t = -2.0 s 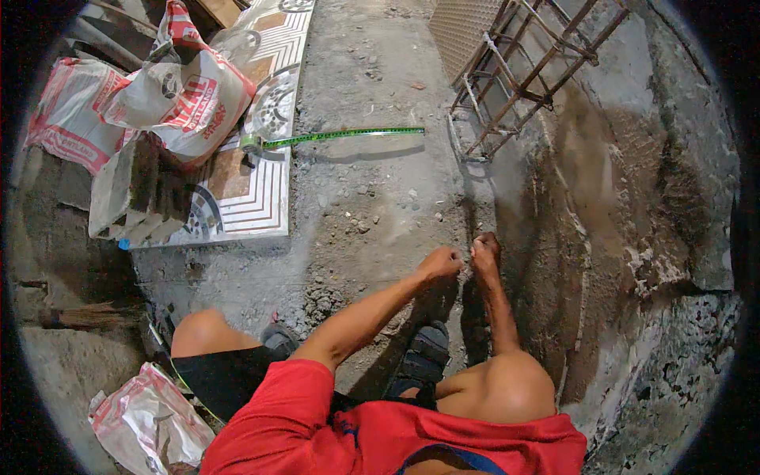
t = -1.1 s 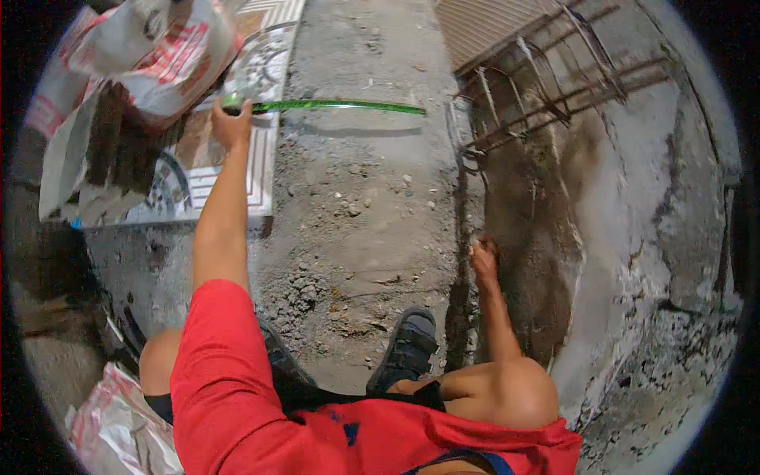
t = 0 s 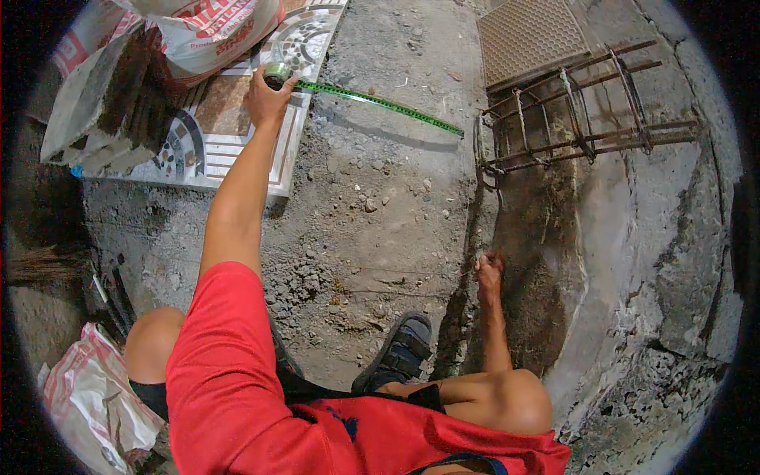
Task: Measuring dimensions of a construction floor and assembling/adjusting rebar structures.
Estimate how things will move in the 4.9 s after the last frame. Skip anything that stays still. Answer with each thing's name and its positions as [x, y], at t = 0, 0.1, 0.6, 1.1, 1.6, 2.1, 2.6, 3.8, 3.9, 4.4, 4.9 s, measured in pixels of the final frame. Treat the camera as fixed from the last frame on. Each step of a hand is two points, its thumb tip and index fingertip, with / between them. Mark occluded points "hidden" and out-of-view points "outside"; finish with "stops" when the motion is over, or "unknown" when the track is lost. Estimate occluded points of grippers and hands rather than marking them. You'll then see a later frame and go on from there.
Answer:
green tape measure: [360, 97] [359, 97] [364, 99] [397, 108] stops
thin string line: [477, 261] [477, 261] [471, 259] [475, 250] [458, 257] [457, 271] [450, 273] [443, 250] [443, 247] [439, 249] [436, 244]
left hand: [297, 78]/[264, 67] [297, 78]/[264, 68] [287, 81]/[262, 70] [419, 247]/[418, 236] [451, 262]/[441, 264] [450, 270]/[441, 271] [451, 269]/[442, 272] [439, 262]/[434, 265] [438, 260]/[433, 263] [436, 271]/[437, 263] [433, 275]/[436, 265]
right hand: [482, 255]/[485, 256] [482, 255]/[484, 256] [474, 258]/[473, 256] [469, 257]/[468, 261] [470, 255]/[472, 255] [460, 282]/[466, 275] [448, 286]/[451, 284] [448, 245]/[450, 243] [448, 242]/[451, 240] [443, 238]/[446, 235] [440, 238]/[444, 234]

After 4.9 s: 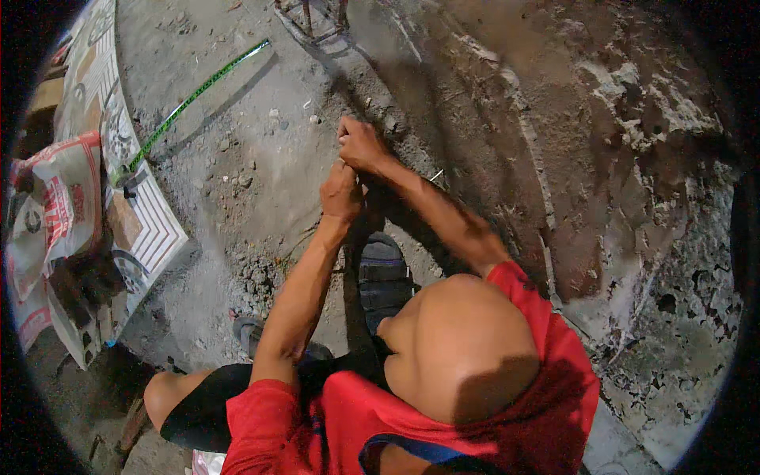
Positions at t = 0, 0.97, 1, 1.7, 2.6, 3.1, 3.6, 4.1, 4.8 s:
thin string line: [341, 152] [355, 141] [352, 142] [348, 138] [347, 140] [355, 145] stops
left hand: [364, 181]/[354, 172] [363, 157]/[356, 162] [363, 158]/[357, 163] [359, 153]/[359, 160] [363, 165]/[357, 166] [361, 163]/[355, 163] [358, 159]/[355, 164] [356, 162]/[350, 157] [367, 166]/[358, 162]
right hand: [343, 141]/[343, 135] [350, 123]/[352, 121] [348, 123]/[350, 119] [344, 117]/[346, 114] [345, 115]/[346, 114] [348, 120]/[350, 117] [343, 116]/[345, 113] [346, 115]/[348, 114] [355, 123]/[357, 119]

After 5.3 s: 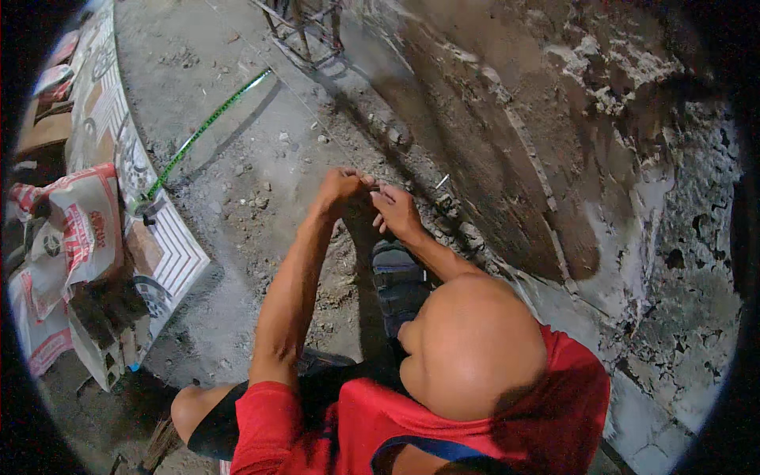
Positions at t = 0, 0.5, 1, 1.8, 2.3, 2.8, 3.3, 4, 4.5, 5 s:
thin string line: [370, 186] [368, 179] [368, 191] [371, 184] [380, 183] [387, 180] [378, 172] [381, 170] [380, 177] [370, 175]
right hand: [374, 195]/[372, 194] [375, 179]/[374, 182] [381, 189]/[380, 194] [382, 182]/[381, 187] [386, 181]/[388, 180] [396, 174]/[395, 177] [383, 161]/[382, 158] [391, 157]/[390, 158] [390, 178]/[390, 173] [366, 165]/[365, 161]

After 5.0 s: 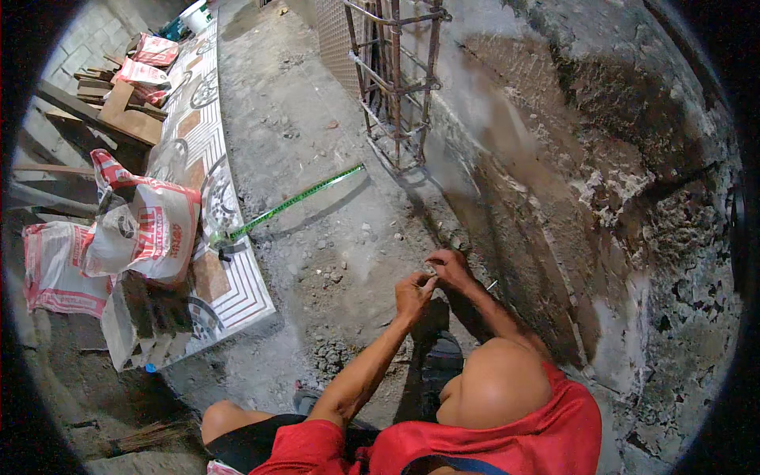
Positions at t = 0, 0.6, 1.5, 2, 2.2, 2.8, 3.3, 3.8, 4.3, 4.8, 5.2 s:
thin string line: [432, 272] [430, 270] [441, 276] [444, 285] [437, 273] [427, 266] [426, 272] [441, 272] [439, 273] [439, 278] [437, 264]
right hand: [430, 263]/[430, 260] [428, 263]/[423, 268] [459, 287]/[453, 278] [458, 297]/[453, 293] [444, 276]/[438, 275] [426, 259]/[424, 257] [425, 263]/[425, 255] [452, 281]/[452, 270] [443, 272]/[442, 270] [447, 277]/[446, 275] [438, 261]/[438, 258]

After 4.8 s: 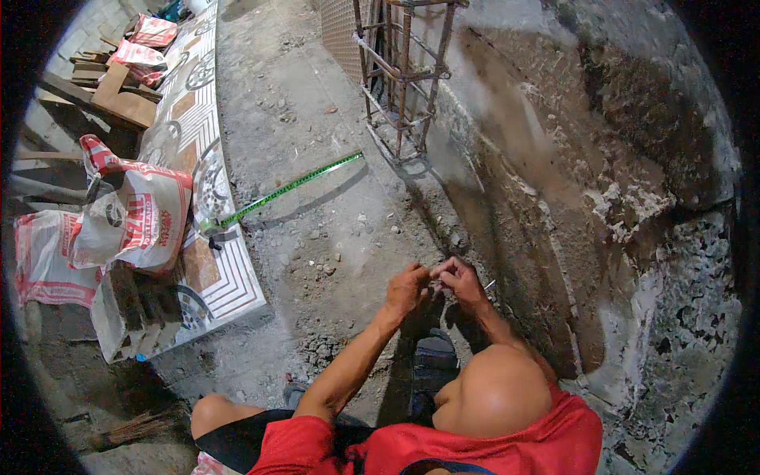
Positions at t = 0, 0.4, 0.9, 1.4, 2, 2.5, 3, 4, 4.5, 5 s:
green tape measure: [280, 191] [280, 191] [280, 191] [280, 191] [280, 191] [280, 191] [280, 191] [280, 191] [286, 186] [289, 232]
thin string line: [432, 275] [431, 260] [421, 263] [415, 263] [412, 263] [412, 261] [429, 275] [423, 271] [437, 271] [430, 268]
left hand: [428, 290]/[432, 275] [430, 264]/[425, 263] [423, 264]/[416, 264] [414, 268]/[411, 268] [411, 268]/[410, 266] [411, 266]/[407, 259] [425, 275]/[422, 270] [295, 266]/[301, 259] [224, 224]/[214, 201] [223, 285]/[220, 269]
right hand: [441, 275]/[440, 273] [432, 257]/[432, 254] [425, 263]/[423, 262] [417, 260]/[415, 255] [415, 268]/[407, 259] [418, 268]/[419, 260] [436, 281]/[439, 277] [424, 274]/[426, 268] [440, 269]/[443, 265] [432, 268]/[435, 264]

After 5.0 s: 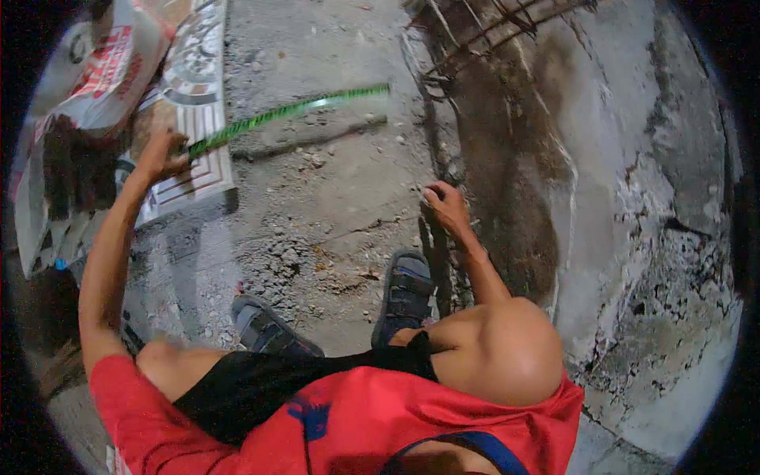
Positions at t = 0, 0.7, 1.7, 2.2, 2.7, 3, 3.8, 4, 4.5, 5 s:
green tape measure: [275, 113] [296, 150] [298, 147] [306, 143] [308, 145] [306, 146] [306, 148] [296, 152] stops
left hand: [181, 160]/[182, 140] [207, 187]/[207, 170] [198, 190]/[200, 171] [200, 185]/[205, 174] [205, 184]/[210, 171] [203, 185]/[205, 173] [210, 181]/[208, 171] [203, 187]/[203, 176] [206, 186]/[206, 172] [204, 187]/[201, 178]
right hand: [429, 192]/[429, 189] [430, 188]/[429, 184] [424, 185]/[424, 181] [415, 190]/[413, 187] [423, 197]/[422, 186] stops

